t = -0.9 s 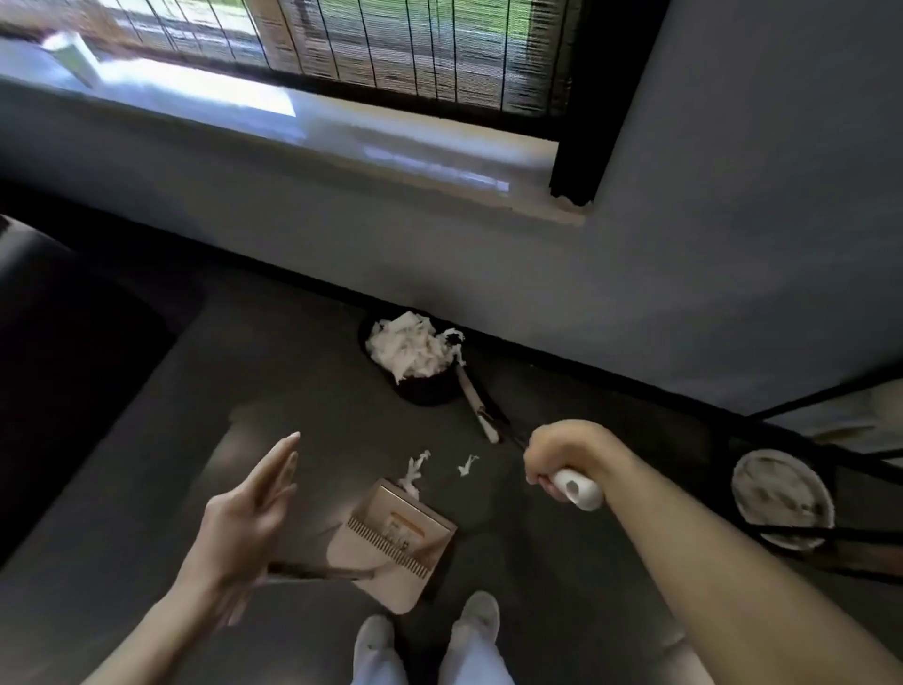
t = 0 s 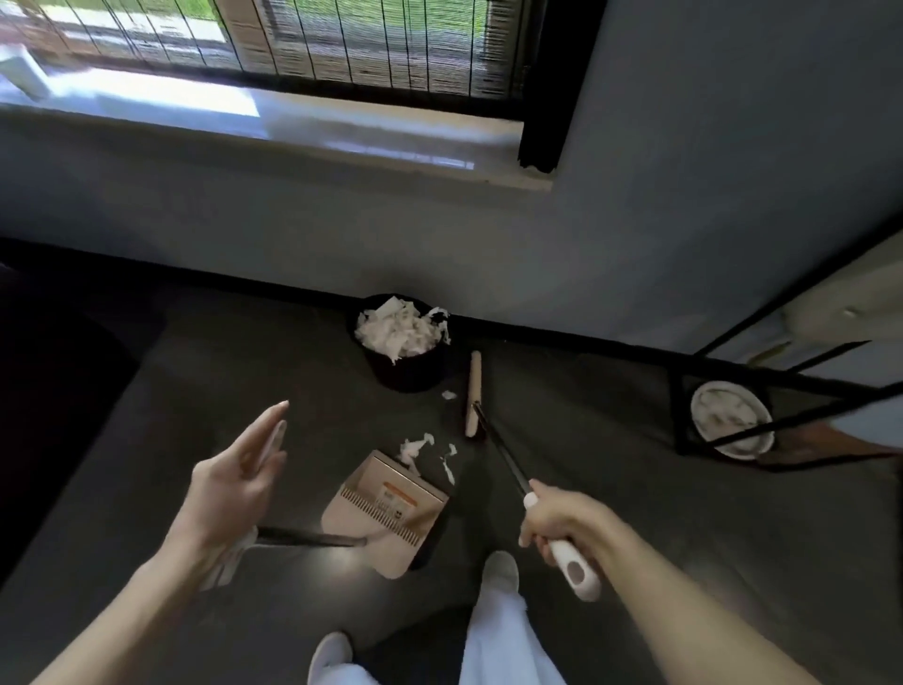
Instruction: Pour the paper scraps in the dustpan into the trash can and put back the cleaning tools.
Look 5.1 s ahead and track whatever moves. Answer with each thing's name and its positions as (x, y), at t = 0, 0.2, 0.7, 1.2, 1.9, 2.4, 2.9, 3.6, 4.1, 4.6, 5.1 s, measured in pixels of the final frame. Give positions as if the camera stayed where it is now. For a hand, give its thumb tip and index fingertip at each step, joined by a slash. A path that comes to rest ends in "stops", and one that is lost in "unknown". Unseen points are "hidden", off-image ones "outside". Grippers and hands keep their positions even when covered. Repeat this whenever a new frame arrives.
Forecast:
beige long-handled dustpan: (385, 514) (308, 563) (179, 635) (200, 666) (195, 613) (140, 651) outside outside (159, 418) (158, 413) (202, 402)
small broom with metal shaft and white grip: (514, 469) (443, 533) (400, 604) (380, 646) outside outside outside outside outside outside outside
white paper scraps: (422, 452) (402, 476) (281, 545) (270, 582) (204, 609) (159, 645) outside outside (161, 439) (136, 462) (170, 447)
left hand: (284, 454)/(289, 404) (223, 494)/(228, 446) (117, 569)/(127, 525) (107, 589)/(112, 544) (149, 512)/(159, 464) (109, 560)/(123, 513) outside outside (139, 578)/(209, 462) (119, 598)/(200, 525) (116, 639)/(186, 594)
right hand: (529, 544)/(532, 491) (467, 608)/(467, 544) outside/(425, 616) outside/(399, 644) outside outside outside outside outside outside outside

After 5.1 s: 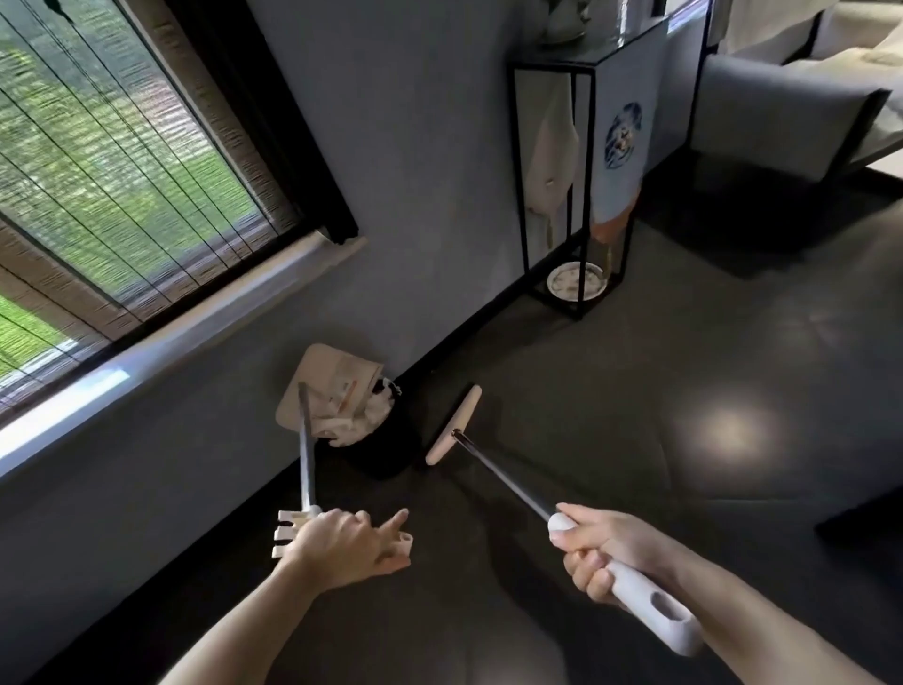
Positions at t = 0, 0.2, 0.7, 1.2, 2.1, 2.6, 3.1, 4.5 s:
beige long-handled dustpan: (329, 390) (316, 368) (339, 400) (280, 412) (229, 664) (138, 560) (150, 467) (147, 413)
small broom with metal shaft and white grip: (526, 497) (525, 504) (528, 525) (518, 505) (344, 582) (172, 487) (174, 400) (183, 372)
white paper scraps: (337, 421) (333, 412) (358, 432) (353, 450) hidden hidden hidden hidden
left hand: (414, 554)/(422, 517) (384, 538)/(382, 493) (392, 575)/(376, 540) (283, 578)/(279, 519) (31, 605)/(39, 577) (50, 525)/(50, 488) (75, 417)/(83, 395) (144, 381)/(153, 369)
right hand: (550, 537)/(547, 499) (548, 541)/(541, 508) (552, 576)/(550, 530) (537, 544)/(526, 507) (332, 581)/(343, 577) (129, 428)/(142, 424) (155, 374)/(164, 372) (171, 345)/(174, 341)

